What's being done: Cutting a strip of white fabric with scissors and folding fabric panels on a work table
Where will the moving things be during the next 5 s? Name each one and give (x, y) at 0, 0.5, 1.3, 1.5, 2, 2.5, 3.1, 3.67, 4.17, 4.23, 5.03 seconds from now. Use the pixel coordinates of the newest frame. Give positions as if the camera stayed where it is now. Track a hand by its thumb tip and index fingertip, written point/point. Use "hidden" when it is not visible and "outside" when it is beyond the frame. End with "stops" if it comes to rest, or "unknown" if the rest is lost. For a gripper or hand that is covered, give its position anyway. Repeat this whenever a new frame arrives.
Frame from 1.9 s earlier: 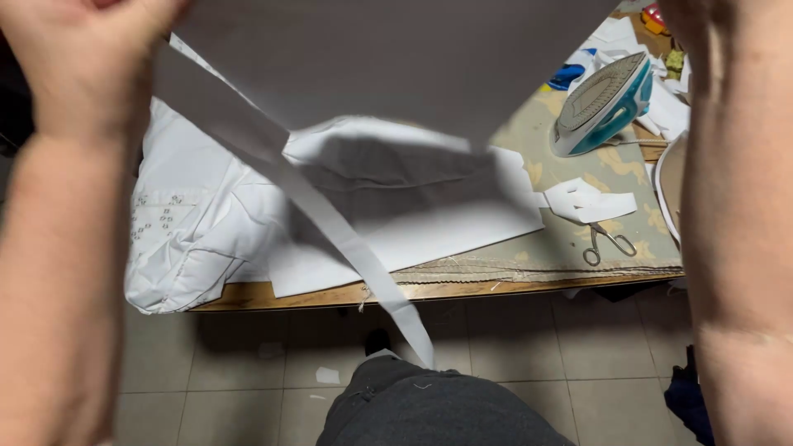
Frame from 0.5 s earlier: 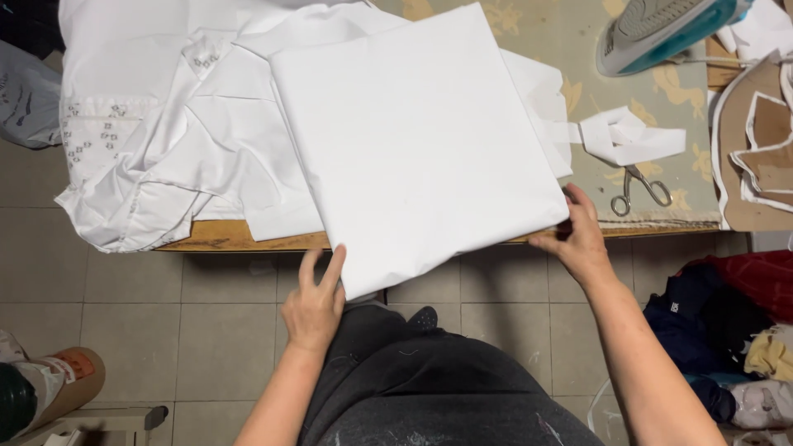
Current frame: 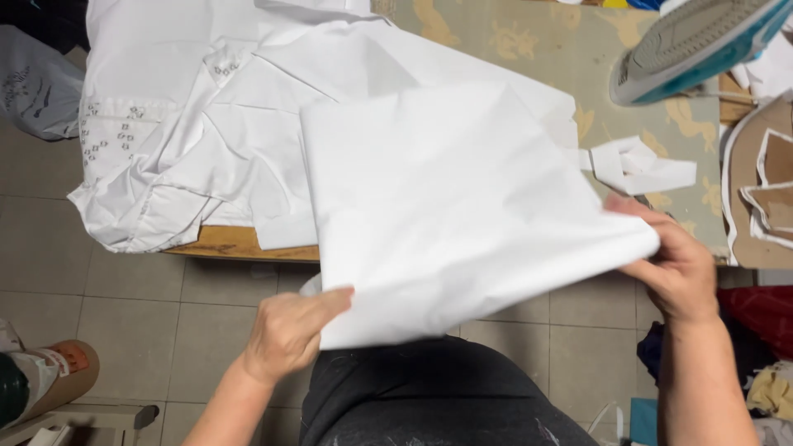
large folded white fabric: (452, 217) (413, 159) outside outside outside stops
long white fabric strip: hidden hidden (346, 171) (403, 265) hidden hidden hidden hidden (495, 263) (507, 249) (593, 194)
shorter white fabric strip: (638, 167) (638, 167) (638, 167) (638, 167) (638, 167) (638, 167) (638, 167) (637, 161) (747, 145) (753, 135) (747, 156)
rectangular white fabric panel: (287, 229) (287, 229) (287, 229) (287, 229) (287, 229) (374, 212) (402, 203) (415, 203) stops
left hand: (319, 309)/(348, 298) (319, 165)/(305, 188) (326, 174)/(315, 153) (401, 264)/(390, 246) (336, 262)/(319, 240) (297, 222)/(267, 213) (266, 206)/(261, 205) (377, 253)/(365, 238) (517, 276)/(510, 238) (527, 250)/(525, 227) (284, 259)/(268, 254)
right hand: (613, 256)/(622, 241) (507, 117)/(534, 122) outside outside (435, 177)/(425, 153) (483, 201)/(476, 179) (552, 179)/(566, 164) (597, 181)/(615, 150) (758, 142)/outside (729, 142)/(783, 128) unknown

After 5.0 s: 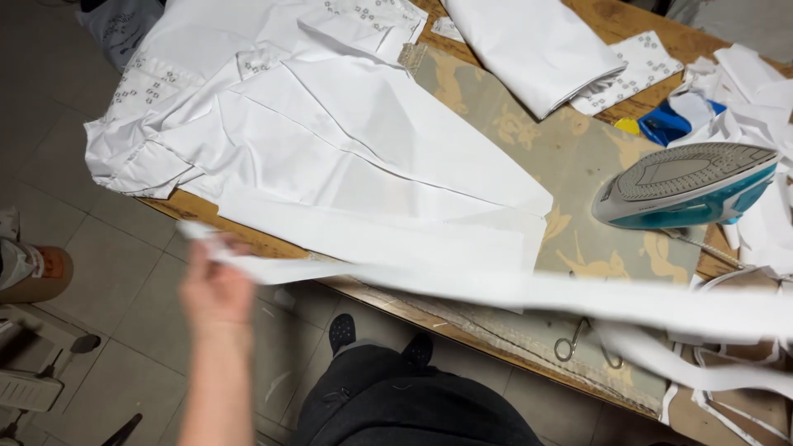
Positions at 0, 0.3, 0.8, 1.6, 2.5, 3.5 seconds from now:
long white fabric strip: (520, 291) (477, 252) (370, 296) (376, 233) (372, 223) (424, 208)
left hand: (204, 241)/(194, 232) (386, 291)/(369, 260) (292, 269)/(285, 260) (235, 205)/(232, 208) (227, 196)/(221, 199) (458, 229)/(449, 211)

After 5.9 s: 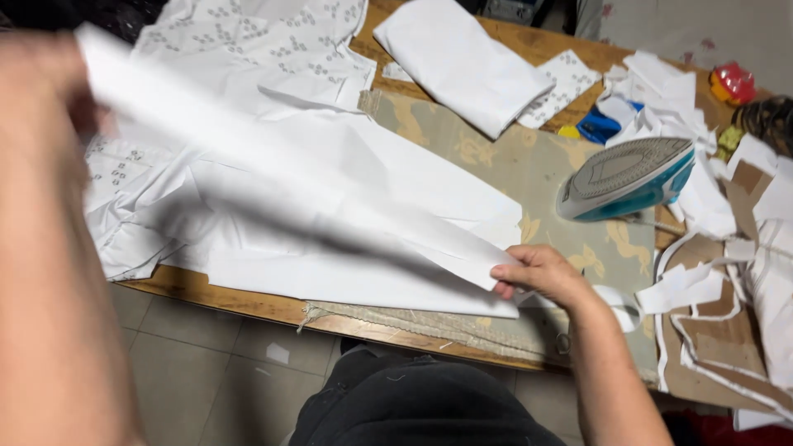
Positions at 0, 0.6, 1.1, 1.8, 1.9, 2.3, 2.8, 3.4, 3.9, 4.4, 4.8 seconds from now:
long white fabric strip: (335, 192) (362, 265) (365, 269) (360, 262) (360, 268) (351, 263) (457, 264) (407, 263) (393, 270) (376, 267) (370, 270)
left hand: (121, 101)/(108, 116) (206, 253)/(209, 254) (202, 255)/(206, 257) (204, 258)/(197, 254) (216, 252)/(205, 242) (483, 270)/(495, 261) (496, 283)/(498, 252) (406, 292)/(402, 280) (343, 278)/(342, 270) (298, 265)/(291, 268) (291, 268)/(287, 263)
right hand: (491, 272)/(491, 277) (496, 262)/(503, 262) (515, 260)/(519, 256) (503, 252)/(511, 258) (503, 252)/(512, 258) (505, 254)/(512, 253) outside/(791, 363) (445, 292)/(427, 263) (501, 275)/(524, 253) (492, 275)/(510, 263) (497, 267)/(511, 271)

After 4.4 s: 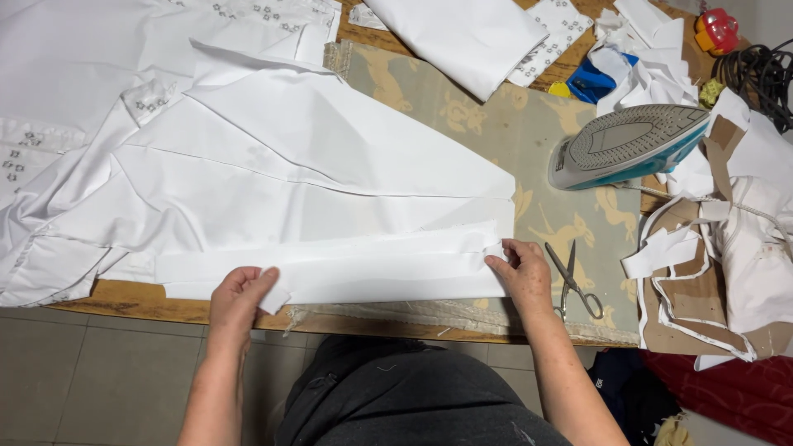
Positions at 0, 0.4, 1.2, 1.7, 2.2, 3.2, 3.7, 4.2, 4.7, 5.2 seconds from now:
long white fabric strip: (365, 263) (362, 266) (379, 257) (369, 251) (356, 261) (335, 268) (332, 268) (333, 268) (368, 260) (370, 248)
left hand: (278, 273)/(269, 275) (270, 277)/(262, 270) (260, 279)/(250, 279) (164, 271)/(167, 275) (155, 272)/(159, 276) (151, 273)/(149, 270) (149, 274)/(149, 273) (166, 272)/(166, 271) (183, 276)/(175, 276) (180, 278)/(177, 278)
right hand: (488, 258)/(505, 244) (491, 249)/(506, 251) (481, 271)/(480, 250) (482, 258)/(482, 243) (469, 258)/(477, 243) (479, 242)/(477, 252) (478, 247)/(480, 246) (490, 234)/(490, 244) (485, 232)/(489, 237) (478, 229)/(485, 244)

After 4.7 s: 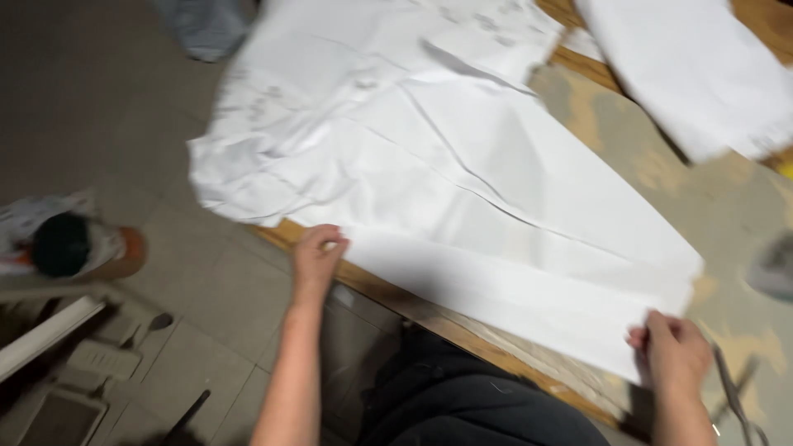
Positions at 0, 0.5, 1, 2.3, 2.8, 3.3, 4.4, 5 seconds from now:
long white fabric strip: (496, 285) (501, 278) (501, 284) (471, 278) (490, 269) (475, 266) stops
shorter white fabric strip: outside outside outside outside outside outside (507, 339) (476, 284)
left hand: (345, 241)/(340, 239) (349, 243)/(347, 243) (342, 256)/(338, 266) (351, 233)/(342, 233) unknown
right hand: (652, 312)/(653, 318) (649, 307)/(651, 326) (646, 307)/(655, 330) (655, 321)/(658, 329) (660, 313)/(664, 329) outside (676, 405)/(664, 386) (636, 315)/(648, 327)

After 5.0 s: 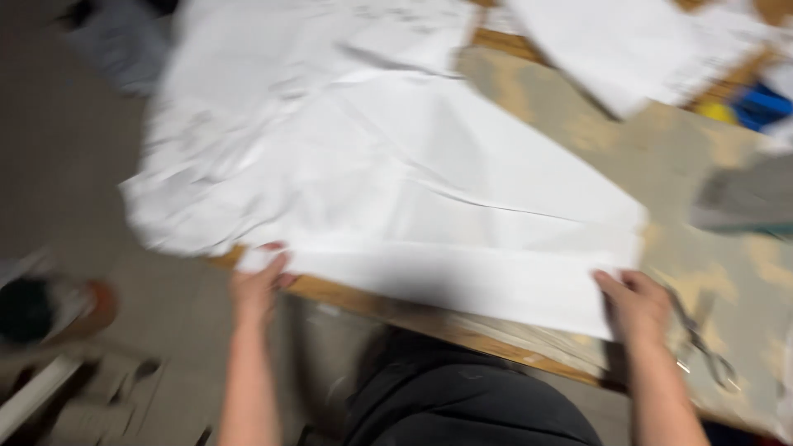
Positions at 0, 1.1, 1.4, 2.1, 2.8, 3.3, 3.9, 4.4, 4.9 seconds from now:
shorter white fabric strip: (440, 275) (431, 269) (517, 269) (580, 273) (735, 350) outside outside outside outside
metal scissors: (694, 337) (694, 337) (694, 337) (694, 337) (673, 357) (723, 395) outside outside outside
left hand: (285, 256)/(277, 248) (265, 221)/(177, 216) (510, 258)/(522, 229) (607, 280)/(612, 272) (764, 350)/(766, 338) outside outside outside outside
right hand: (598, 275)/(610, 284) (594, 270)/(616, 272) (599, 273)/(614, 278) (666, 311)/(686, 305) (675, 402)/(695, 364) (732, 433)/(740, 379) outside outside outside

